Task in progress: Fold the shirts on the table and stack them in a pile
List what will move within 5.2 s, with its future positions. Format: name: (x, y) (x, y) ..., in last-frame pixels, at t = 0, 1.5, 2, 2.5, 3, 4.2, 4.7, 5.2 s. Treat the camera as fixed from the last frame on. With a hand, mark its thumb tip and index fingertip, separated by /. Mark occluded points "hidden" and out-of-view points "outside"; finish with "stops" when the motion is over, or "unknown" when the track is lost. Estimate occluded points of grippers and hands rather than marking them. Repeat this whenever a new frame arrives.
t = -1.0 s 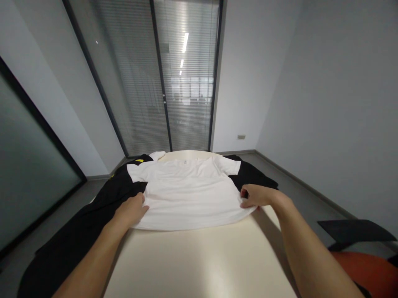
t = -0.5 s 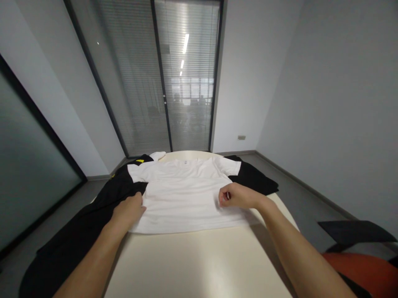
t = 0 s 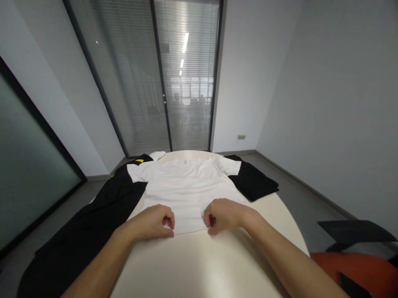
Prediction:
white T-shirt: (188, 195) (191, 210) (189, 205) (187, 202) (188, 204) (191, 202) (190, 199) (192, 197)
left hand: (170, 233)/(171, 230) (184, 222)/(185, 215) (152, 184)/(151, 180) (145, 178)/(149, 171) (165, 185)/(162, 176) (194, 193)/(192, 182) (195, 192)/(192, 180) (196, 193)/(195, 182)
right hand: (214, 233)/(210, 228) (212, 190)/(212, 188) (224, 180)/(222, 180) (223, 177)/(221, 173) (206, 188)/(204, 184) (231, 161)/(239, 159) (231, 163)/(233, 158) (234, 153)/(236, 151)

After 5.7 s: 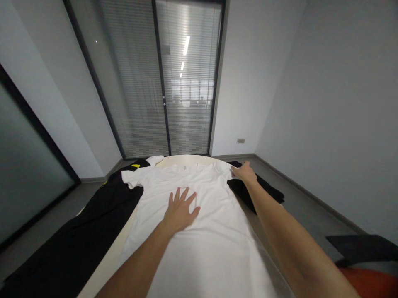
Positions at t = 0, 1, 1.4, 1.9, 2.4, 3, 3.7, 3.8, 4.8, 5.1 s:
white T-shirt: (190, 210) (187, 214) (187, 213) (187, 213) (186, 215) (184, 214) (184, 212) (184, 212) (183, 214) (182, 215)
left hand: (198, 209)/(195, 194) (197, 210)/(195, 195) (197, 210)/(195, 195) (197, 210)/(195, 195) (194, 208)/(193, 195) (138, 176)/(133, 171) (126, 174)/(125, 162) (126, 173)/(128, 160) (155, 186)/(156, 180) (149, 190)/(146, 182)
right hand: (234, 169)/(244, 164) (213, 183)/(206, 175) (209, 182)/(211, 180) (207, 176)/(211, 180) (194, 180)/(199, 176) unknown

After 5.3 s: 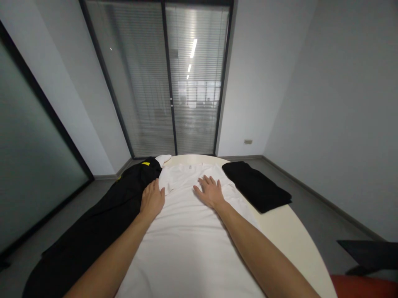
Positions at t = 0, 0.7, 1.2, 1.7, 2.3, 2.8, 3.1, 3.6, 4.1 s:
left hand: (162, 188)/(157, 180) (159, 192)/(159, 189) (159, 191)/(161, 189) (160, 190)/(162, 187) (155, 189)/(157, 184) (158, 189)/(158, 184) stops
right hand: (195, 187)/(199, 179) (203, 189)/(204, 185) (171, 174)/(175, 173) (168, 172)/(169, 172) (166, 171)/(164, 164) (171, 177)/(169, 165) (175, 181)/(173, 170) (172, 189)/(174, 181) (168, 200)/(174, 185)

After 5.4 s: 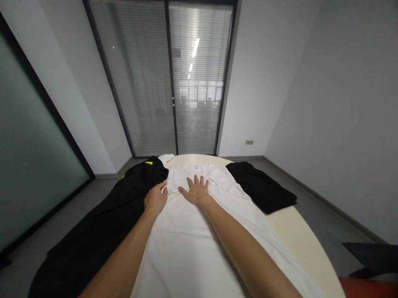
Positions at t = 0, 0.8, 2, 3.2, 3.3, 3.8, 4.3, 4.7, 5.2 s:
white T-shirt: (195, 212) (194, 213) (202, 213) (209, 214) (209, 214) (208, 212) (207, 207) stops
left hand: (166, 188)/(166, 184) (168, 189)/(171, 182) (189, 218)/(187, 213) (200, 252)/(202, 248) (201, 257)/(204, 247) (192, 210)/(189, 210) (177, 191)/(175, 182) (182, 193)/(181, 182) (183, 197)/(184, 186)
right hand: (179, 187)/(189, 178) (178, 191)/(179, 184) (185, 184)/(183, 178) (190, 186)/(185, 177) (190, 187)/(185, 177) (185, 185)/(183, 177) (176, 171)/(179, 171) (188, 170)/(188, 162) (185, 168)/(188, 162)

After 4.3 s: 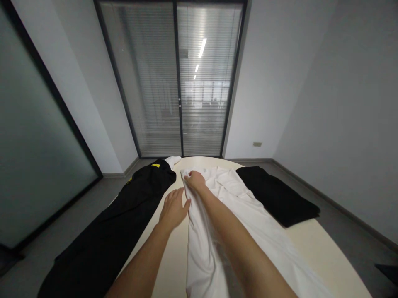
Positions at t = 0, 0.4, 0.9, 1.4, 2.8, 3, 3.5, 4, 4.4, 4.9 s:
white T-shirt: (218, 217) (219, 216) (219, 215) (219, 213) (230, 237) (228, 234) (222, 219) (223, 224) (227, 227) (231, 232)
left hand: (187, 200)/(185, 189) (192, 202)/(191, 190) (194, 206)/(194, 194) (194, 204)/(194, 193) (196, 208)/(195, 196) (194, 205)/(195, 196) (187, 198)/(190, 192) (187, 201)/(188, 193) (189, 203)/(191, 197) (188, 203)/(191, 199)
right hand: (185, 177)/(188, 177) (197, 175)/(197, 167) (194, 173)/(197, 167) (191, 175)/(190, 171) (211, 218)/(216, 198) (207, 217)/(213, 198) (199, 202)/(205, 187) (201, 211)/(197, 207) outside/(181, 282) outside

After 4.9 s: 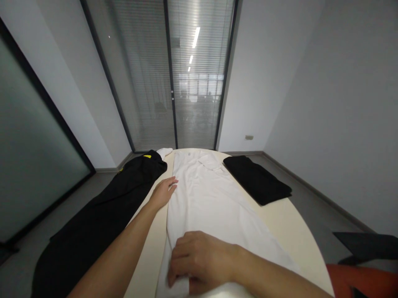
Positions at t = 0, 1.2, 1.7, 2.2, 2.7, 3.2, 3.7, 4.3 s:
left hand: (175, 185)/(178, 182) (179, 187)/(178, 180) (182, 189)/(178, 178) (183, 192)/(183, 183) (187, 198)/(186, 186) stops
right hand: (181, 293)/(173, 287) (199, 222)/(193, 219) (241, 194)/(244, 196) (239, 206)/(249, 206) (243, 219)/(235, 198) (227, 236)/(215, 199) (227, 264)/(209, 237) outside/(203, 258)

